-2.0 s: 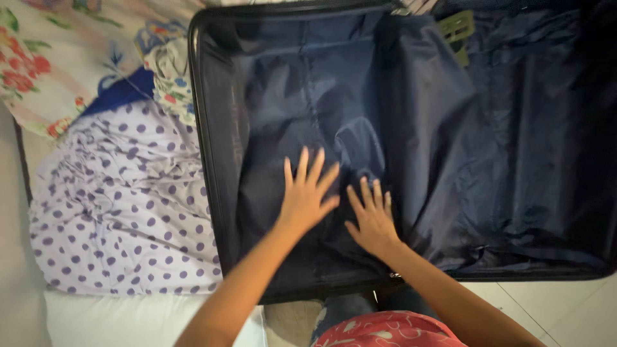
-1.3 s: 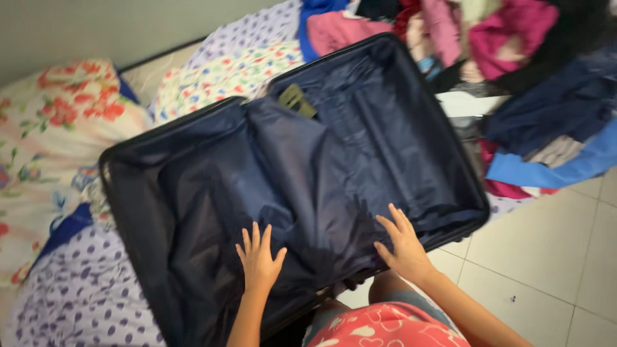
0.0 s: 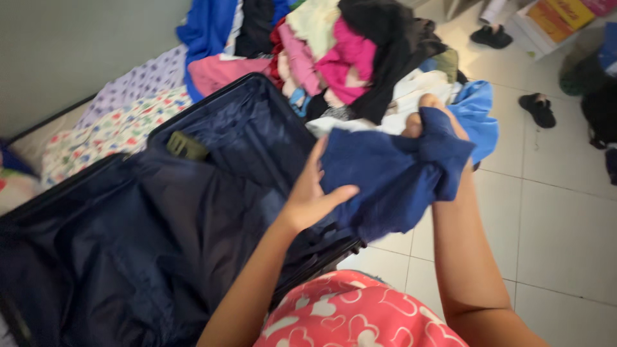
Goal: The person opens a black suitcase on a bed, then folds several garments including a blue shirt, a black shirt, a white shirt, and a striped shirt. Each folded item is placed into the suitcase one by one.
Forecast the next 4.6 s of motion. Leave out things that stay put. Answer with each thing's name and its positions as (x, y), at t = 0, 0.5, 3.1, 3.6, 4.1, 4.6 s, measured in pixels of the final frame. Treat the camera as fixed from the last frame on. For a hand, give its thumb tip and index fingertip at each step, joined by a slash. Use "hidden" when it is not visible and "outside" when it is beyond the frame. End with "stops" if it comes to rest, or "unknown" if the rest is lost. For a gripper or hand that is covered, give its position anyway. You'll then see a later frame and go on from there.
black suitcase with navy lining: (169, 227) (169, 227) (169, 227) (159, 270) (123, 300) (115, 325)
navy blue printed T-shirt: (395, 178) (274, 184) (271, 230) (310, 225) (295, 238) (263, 282)
left hand: (349, 191)/(333, 149) (265, 173)/(269, 163) (172, 286)/(142, 263) outside outside outside
right hand: (436, 102)/(426, 112) (307, 168)/(303, 151) (315, 160)/(307, 147) (323, 192)/(343, 169) (311, 202)/(327, 193) (289, 240)/(298, 239)

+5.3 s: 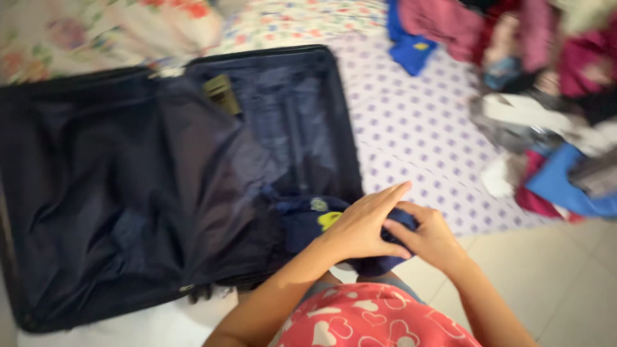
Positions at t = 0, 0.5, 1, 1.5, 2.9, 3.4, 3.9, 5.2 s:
navy blue printed T-shirt: (337, 229) (546, 224) outside (471, 114) (508, 126) (616, 100) outside (425, 93)
left hand: (404, 251)/(405, 184) outside (450, 178)/(441, 159) (384, 46)/(389, 44) (447, 116)/(462, 125) (452, 62)/(457, 65) (432, 10)/(385, 9) (452, 37)/(457, 31)
right hand: (390, 225)/(390, 212) (607, 277)/(608, 268) outside (594, 65)/(607, 59) (509, 173)/(500, 168) outside outside (482, 155)/(489, 140)

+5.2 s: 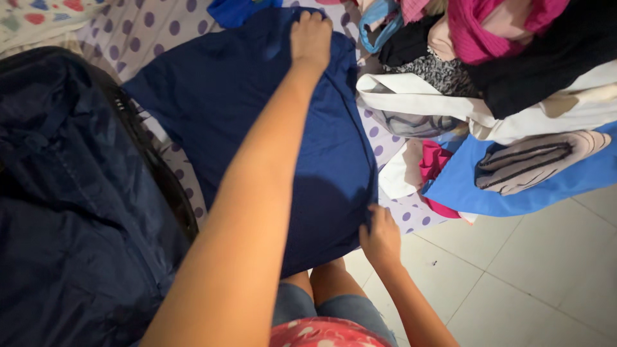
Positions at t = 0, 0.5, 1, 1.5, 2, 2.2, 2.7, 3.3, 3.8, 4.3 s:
navy blue printed T-shirt: (289, 140) (292, 142) (283, 142) (293, 152) (310, 157) (316, 159) (300, 158) (298, 153) (328, 166) (316, 160)
left hand: (322, 37)/(327, 26) (303, 10)/(297, 18) (244, 23)/(242, 31) (323, 100)/(317, 67) (330, 106)/(323, 67) (331, 109)/(323, 66) (251, 82)/(229, 51) (207, 75)/(197, 58) (332, 43)/(324, 28) (331, 241)/(326, 209)
right hand: (364, 225)/(370, 206) (343, 148)/(367, 120) (336, 164)/(335, 150) (374, 198)/(379, 187) (386, 211)/(391, 201) (372, 228)/(373, 217) (328, 250)/(340, 248) (274, 271)/(281, 267) (361, 263)/(369, 260) (373, 254)/(378, 244)

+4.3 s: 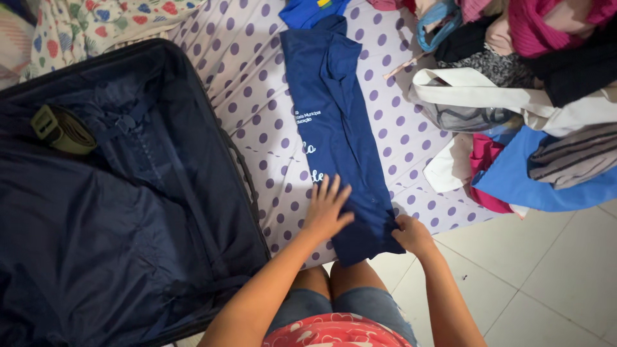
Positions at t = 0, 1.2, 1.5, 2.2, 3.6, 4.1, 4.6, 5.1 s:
navy blue printed T-shirt: (339, 140) (334, 125) (324, 93) (308, 69) (309, 77) (306, 74) (300, 68) (296, 56)
left hand: (352, 213)/(347, 183) (337, 231)/(346, 205) (302, 139)/(308, 128) (280, 73)/(256, 62) (305, 130)/(305, 130) (305, 126)/(307, 116) (300, 115)/(294, 95) (296, 86)/(289, 66)
right hand: (393, 232)/(398, 224) (381, 188)/(388, 166) (370, 86)/(359, 95) (341, 55)/(354, 36) (326, 134)/(319, 125) (320, 126)/(311, 116) (318, 105)/(311, 92) (309, 89)/(303, 69)

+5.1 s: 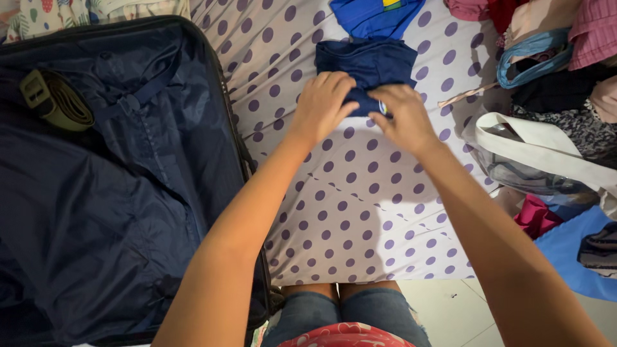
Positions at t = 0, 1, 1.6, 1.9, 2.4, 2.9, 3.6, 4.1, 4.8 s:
navy blue printed T-shirt: (363, 77) (358, 62) (348, 188) (336, 213) (225, 295) (240, 277) (224, 295) (223, 295) (237, 285)
left hand: (354, 109)/(352, 86) (335, 71)/(348, 35) (330, 192)/(337, 176) (313, 214)/(323, 194) (196, 321)/(164, 271) (197, 292)/(191, 280) (143, 279)/(135, 277) outside (239, 303)/(231, 271)
right hand: (369, 117)/(369, 94) (364, 83)/(371, 47) (362, 208)/(357, 176) (351, 235)/(339, 197) (263, 300)/(237, 276) (276, 284)/(261, 263) (234, 312)/(222, 275) (237, 309)/(222, 280) (251, 301)/(236, 270)

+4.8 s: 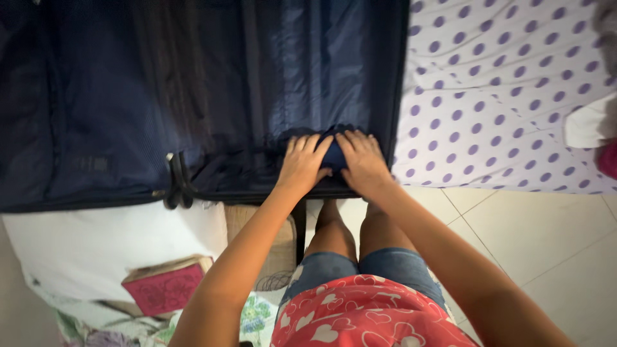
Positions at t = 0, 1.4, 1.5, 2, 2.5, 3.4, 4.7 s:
left hand: (329, 172)/(331, 137) outside outside outside outside/(603, 180) outside unknown
right hand: (343, 170)/(339, 135) outside outside outside outside outside unknown

